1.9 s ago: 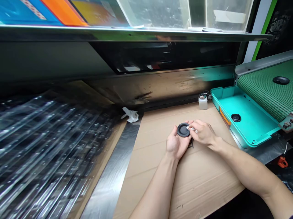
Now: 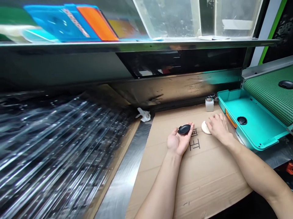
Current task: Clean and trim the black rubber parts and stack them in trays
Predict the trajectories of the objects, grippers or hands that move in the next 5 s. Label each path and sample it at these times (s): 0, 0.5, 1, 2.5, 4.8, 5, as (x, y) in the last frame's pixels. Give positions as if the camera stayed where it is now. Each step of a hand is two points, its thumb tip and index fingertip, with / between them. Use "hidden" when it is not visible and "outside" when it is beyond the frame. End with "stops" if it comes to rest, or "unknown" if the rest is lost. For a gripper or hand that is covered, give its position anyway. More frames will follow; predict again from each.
black round rubber part: (184, 129) (191, 127) (184, 127) (186, 133) hidden hidden
black round rubber part: (287, 85) (287, 85) (287, 85) (287, 85) outside (219, 112)
white wiping cloth: (209, 126) (221, 124) stops
round cream sponge pad: (206, 127) (189, 131) (203, 125) (203, 126) hidden (204, 129)
left hand: (178, 128)/(185, 121) (185, 126)/(191, 121) (178, 125)/(187, 120) (192, 129)/(184, 127) (282, 89)/(277, 84) (222, 111)/(216, 109)
right hand: (207, 123)/(210, 122) (190, 135)/(188, 130) (202, 130)/(202, 128) (202, 129)/(202, 126) unknown

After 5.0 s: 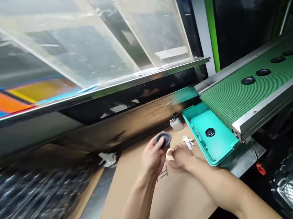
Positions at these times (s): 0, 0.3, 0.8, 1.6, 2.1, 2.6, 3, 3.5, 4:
black round rubber part: (163, 141) (153, 162) (154, 162) (156, 161) (158, 160) (155, 165) (161, 161) (150, 162) (153, 161)
white wiping cloth: (188, 142) (188, 142) (188, 142) (188, 142) (188, 142) (188, 142) (188, 142) (188, 142) (167, 148)
round cream sponge pad: (170, 155) (166, 157) (130, 175) (143, 158) (137, 173) (137, 173) (147, 161) (150, 165) (147, 174)
left hand: (168, 137)/(167, 134) (156, 158)/(153, 156) unknown
right hand: (169, 160)/(170, 155) (168, 160)/(169, 155) (153, 173)/(150, 164) (162, 157)/(162, 150) (159, 162)/(157, 158) (159, 159)/(160, 151) (162, 155)/(165, 149) (163, 158)/(166, 154) (168, 151)/(166, 147)

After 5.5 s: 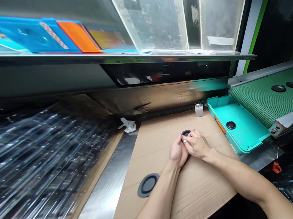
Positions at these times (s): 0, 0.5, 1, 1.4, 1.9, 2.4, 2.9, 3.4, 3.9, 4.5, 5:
black round rubber part: (186, 134) (183, 137) (190, 140) (184, 138) (187, 137) (184, 138) (187, 139) (178, 138) (183, 137) (179, 136) (185, 138)
white wiping cloth: (185, 141) (183, 145) (192, 133) (194, 134) (189, 143) (203, 127) (200, 129) hidden hidden (210, 137) (203, 123)
round cream sponge pad: (195, 143) (195, 143) (195, 143) (195, 143) (195, 143) (195, 143) (195, 143) (191, 133) (197, 128) (196, 148) (196, 148)
left hand: (181, 134)/(188, 130) (177, 134)/(187, 130) (188, 134)/(193, 133) (179, 133)/(186, 131) (183, 133)/(189, 131) (178, 136)/(184, 130) (183, 134)/(188, 132) (174, 135)/(179, 131) (178, 134)/(184, 131) (173, 134)/(179, 128) (179, 133)/(186, 129)
right hand: (186, 142)/(181, 139) (186, 146)/(183, 145) (193, 135)/(190, 133) (193, 137)/(192, 138) (189, 142)/(187, 142) (204, 126)/(203, 129) (200, 130)/(199, 131) (193, 138)/(193, 135) (198, 131)/(198, 128) (207, 137)/(210, 130) (204, 126)/(203, 125)

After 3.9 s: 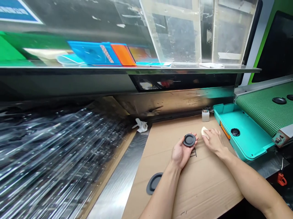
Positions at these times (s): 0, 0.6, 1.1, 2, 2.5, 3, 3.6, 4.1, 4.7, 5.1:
black round rubber part: (190, 140) (186, 139) (191, 141) hidden hidden (197, 145) (197, 146) (195, 144) (194, 142) (193, 141)
white wiping cloth: hidden (215, 142) (209, 128) (202, 141) (198, 140) (201, 138) (202, 138) (202, 138) (196, 140) (193, 144)
round cream sponge pad: (205, 132) (203, 150) stops
right hand: (203, 135)/(203, 133) (212, 142)/(215, 135) (210, 131)/(209, 130) (200, 139)/(199, 141) (200, 142)/(196, 143) (201, 139)/(197, 139) (200, 140)/(200, 143) (202, 138)/(201, 140) (195, 142)/(193, 142) (195, 147)/(194, 148)

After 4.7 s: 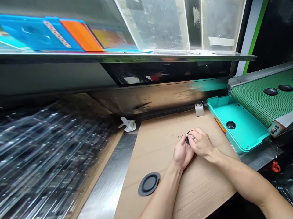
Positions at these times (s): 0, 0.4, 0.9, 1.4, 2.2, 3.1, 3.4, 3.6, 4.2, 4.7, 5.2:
black round rubber part: (189, 137) (187, 137) (187, 139) (185, 141) (181, 138) (183, 137) (185, 137) (184, 139) (185, 136) stops
white wiping cloth: (190, 136) (187, 140) (193, 133) (191, 135) (189, 146) (214, 132) stops
round cream sponge pad: (197, 147) (197, 147) (197, 147) (197, 147) (197, 147) (188, 134) (190, 132) (191, 131) (193, 135) hidden hidden
left hand: (185, 134)/(192, 131) (183, 134)/(191, 131) (182, 134)/(188, 131) (181, 136)/(187, 133) (172, 137)/(182, 130) (178, 135)/(185, 130) (180, 136)/(187, 130) (179, 136)/(186, 131) (188, 136)/(179, 127) (190, 138)/(175, 127) (191, 135)/(184, 129)
right hand: (190, 138)/(187, 138) (190, 143)/(189, 144) (192, 133)/(191, 134) (192, 135)/(190, 137) (185, 147)/(184, 150) (186, 141)/(184, 138) (186, 141)/(185, 137) (190, 136)/(189, 133) (195, 139)/(194, 138) (194, 143)/(192, 142) (192, 142)/(191, 141)

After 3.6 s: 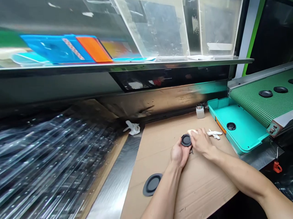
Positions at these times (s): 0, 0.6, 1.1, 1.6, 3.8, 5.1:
black round rubber part: (186, 141) (187, 138) (189, 140) (188, 139) (166, 138) (166, 138)
round cream sponge pad: (192, 133) (195, 137) hidden hidden (194, 143) (193, 142)
left hand: (181, 138)/(188, 133) (189, 138)/(181, 129) (191, 140)/(177, 129) (192, 137)/(185, 131) unknown
right hand: (192, 138)/(190, 135) (196, 141)/(195, 140) (195, 145)/(193, 144) (194, 144)/(193, 143) (193, 146)/(190, 142) (192, 147)/(193, 142)

